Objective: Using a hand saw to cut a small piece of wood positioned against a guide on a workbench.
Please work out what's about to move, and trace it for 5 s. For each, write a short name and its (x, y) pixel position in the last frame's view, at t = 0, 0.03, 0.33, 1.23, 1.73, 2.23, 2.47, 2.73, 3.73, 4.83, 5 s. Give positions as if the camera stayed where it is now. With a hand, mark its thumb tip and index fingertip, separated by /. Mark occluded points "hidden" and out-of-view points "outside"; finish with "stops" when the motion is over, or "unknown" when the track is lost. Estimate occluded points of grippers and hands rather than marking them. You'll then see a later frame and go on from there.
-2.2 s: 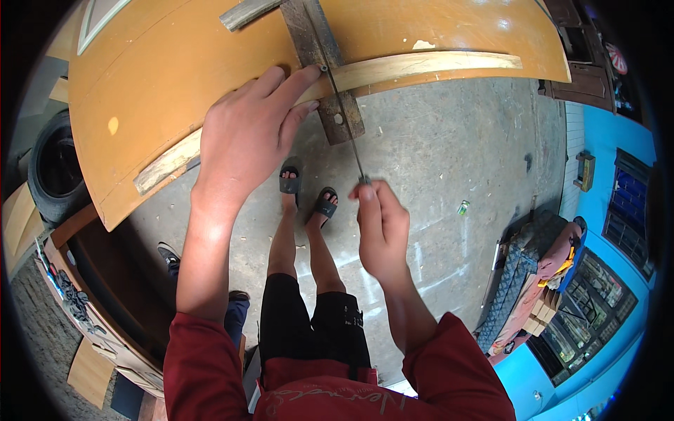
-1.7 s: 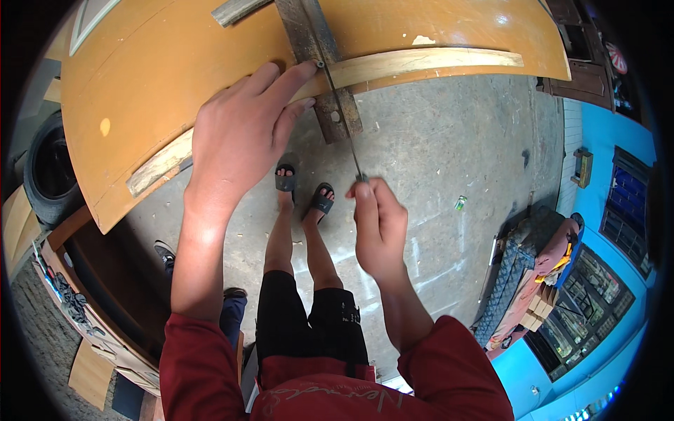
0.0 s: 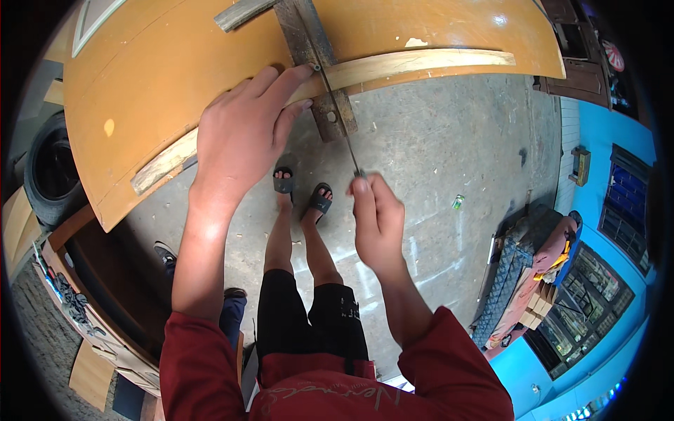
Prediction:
thin hand saw blade: (329, 88) (331, 101) (327, 76) (333, 98) (324, 61) (331, 87) (326, 72) (340, 115) (320, 76) (345, 116) (333, 70)
left hand: (300, 104)/(306, 73) (298, 105)/(303, 74) (298, 104)/(303, 73) (303, 107)/(305, 77) (307, 105)/(305, 73) (305, 105)/(304, 74) (307, 102)/(305, 71) (304, 103)/(289, 81) (302, 102)/(286, 80) (310, 102)/(304, 76) (318, 105)/(311, 79)
right hand: (352, 172)/(346, 184) (354, 182)/(347, 193) (351, 171)/(346, 186) (360, 183)/(349, 198) (349, 150)/(344, 165) (358, 168)/(351, 185) (358, 152)/(350, 171) (362, 193)/(357, 204) (341, 152)/(339, 167) (362, 172)/(358, 193) (357, 147)/(355, 167)

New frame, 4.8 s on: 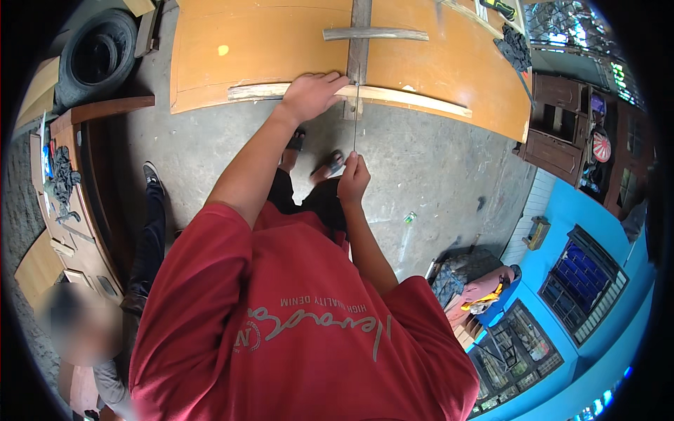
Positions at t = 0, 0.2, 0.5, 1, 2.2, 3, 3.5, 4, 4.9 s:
thin hand saw blade: (356, 114) (360, 85) (350, 99) (352, 88) (357, 90) (353, 86) (350, 99) (351, 103) (352, 88)
right hand: (353, 149)/(345, 162) (356, 133)/(348, 146) (349, 137)/(343, 149) (348, 130)/(342, 143) (350, 133)/(345, 145) (348, 131)/(343, 144) (349, 137)/(344, 151) (348, 140)/(342, 152) (349, 129)/(342, 143)

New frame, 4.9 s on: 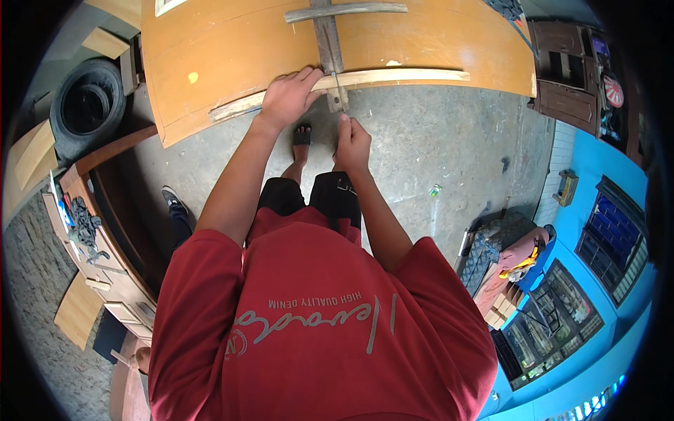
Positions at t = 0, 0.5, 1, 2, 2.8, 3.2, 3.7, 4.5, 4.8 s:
thin hand saw blade: (336, 75) (336, 68) (337, 75) (339, 89) (339, 91) (338, 101) (339, 103) (338, 93) (334, 66)
right hand: (342, 117)/(340, 132) (342, 115)/(341, 130) (342, 121)/(340, 137) (346, 131)/(342, 145) (346, 133)/(343, 147) (346, 141)/(342, 153) (346, 143)/(343, 156) (344, 136)/(344, 147) (341, 115)/(339, 126)

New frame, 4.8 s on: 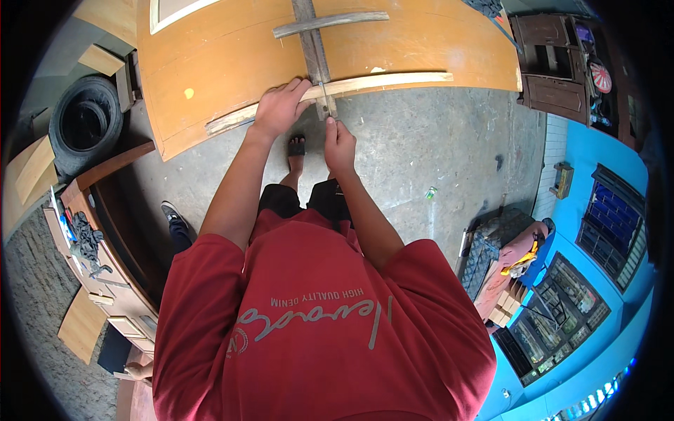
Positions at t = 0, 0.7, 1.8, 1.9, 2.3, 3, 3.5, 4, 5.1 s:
thin hand saw blade: (321, 78) (332, 110) (330, 104) (326, 78) (330, 106) (321, 73) (322, 73) (322, 86) (325, 94)
right hand: (331, 124)/(330, 136) (341, 147)/(340, 159) (340, 144)/(338, 154) (334, 123)/(334, 134) (337, 148)/(334, 157) (331, 121)/(330, 132) (330, 122)/(330, 133) (331, 132)/(330, 141) (333, 139)/(333, 147)

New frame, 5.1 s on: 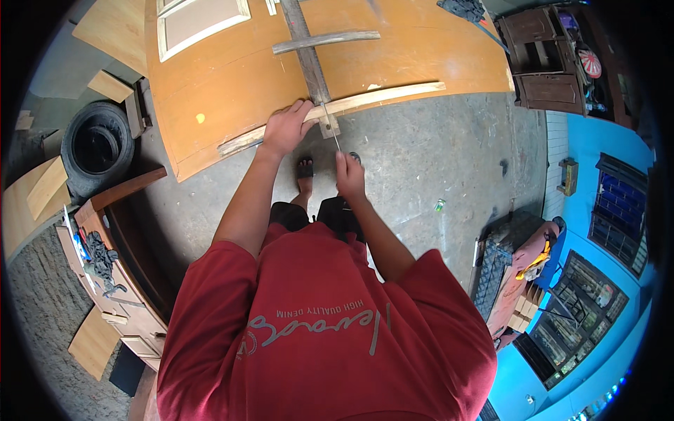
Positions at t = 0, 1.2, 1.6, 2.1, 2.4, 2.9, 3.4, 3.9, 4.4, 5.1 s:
thin hand saw blade: (327, 114) (321, 100) (326, 111) (326, 118) (324, 119) (321, 108) (321, 102) (319, 90) (325, 111) (317, 111)
right hand: (338, 156)/(339, 164) (334, 142)/(333, 154) (334, 150)/(334, 163) (335, 158)/(334, 168) (334, 161)/(334, 171) (333, 150)/(331, 161) (331, 143)/(328, 157) (330, 134)/(327, 147) (333, 155)/(331, 165) (326, 150)/(326, 162)

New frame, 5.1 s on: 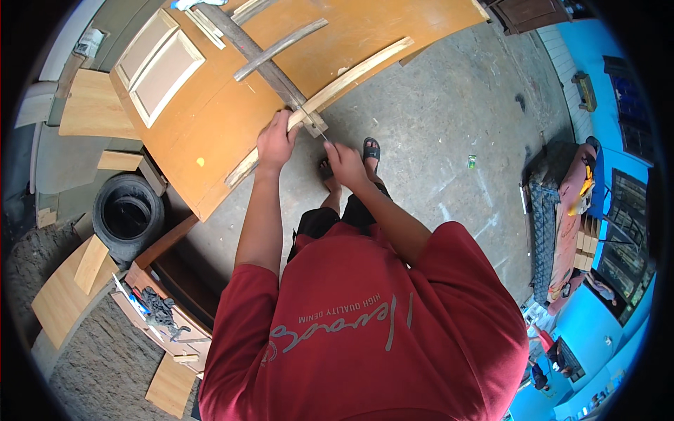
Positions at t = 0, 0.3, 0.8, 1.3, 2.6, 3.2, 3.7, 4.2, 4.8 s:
thin hand saw blade: (305, 114) (311, 121) (315, 128) (318, 132) (299, 100) (305, 109) (304, 108) (298, 103) (305, 117)
right hand: (327, 147)/(333, 158) (331, 151)/(337, 162) (336, 158)/(340, 166) (337, 161)/(342, 172) (320, 133)/(326, 144) (330, 144)/(337, 154) (329, 143)/(334, 155) (323, 135)/(326, 148) (330, 149)/(335, 159)

